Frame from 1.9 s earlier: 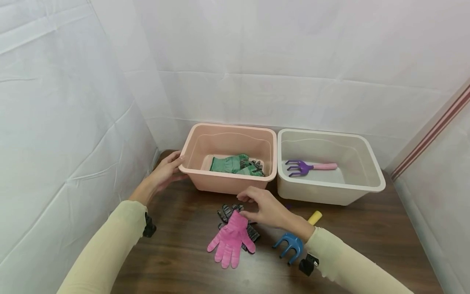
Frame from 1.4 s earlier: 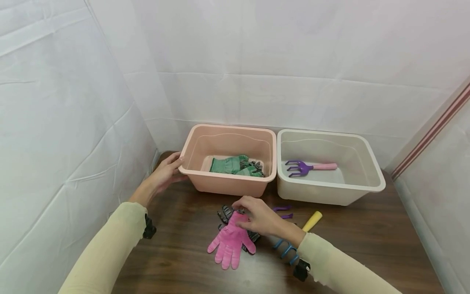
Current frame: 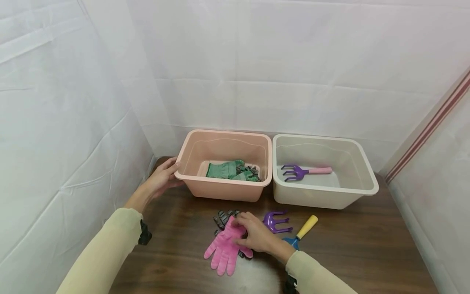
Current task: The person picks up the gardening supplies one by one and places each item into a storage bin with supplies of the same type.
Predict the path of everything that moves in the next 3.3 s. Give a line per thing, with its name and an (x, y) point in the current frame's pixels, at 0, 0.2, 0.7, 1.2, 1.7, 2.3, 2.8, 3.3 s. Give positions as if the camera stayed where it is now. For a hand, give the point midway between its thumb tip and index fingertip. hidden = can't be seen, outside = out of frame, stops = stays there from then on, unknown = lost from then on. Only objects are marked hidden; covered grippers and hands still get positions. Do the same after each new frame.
pink gardening glove: (228, 245) (228, 245) (228, 245) (229, 245) (229, 244) (229, 244) (229, 243) (230, 234)
right hand: (228, 230) (228, 231) (228, 231) (228, 228) (228, 227) (229, 227) (230, 225) (233, 217)

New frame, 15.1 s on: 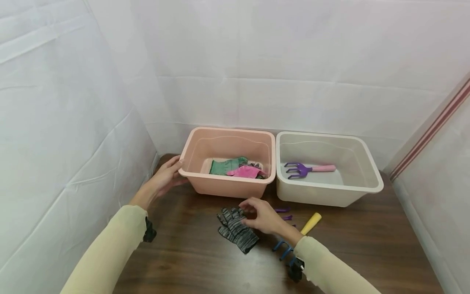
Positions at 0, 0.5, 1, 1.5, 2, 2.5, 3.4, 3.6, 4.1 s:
gray and black striped glove: (238, 229) (238, 229) (238, 229) (238, 228) (238, 227) (239, 225) (237, 221) (238, 220) (244, 214)

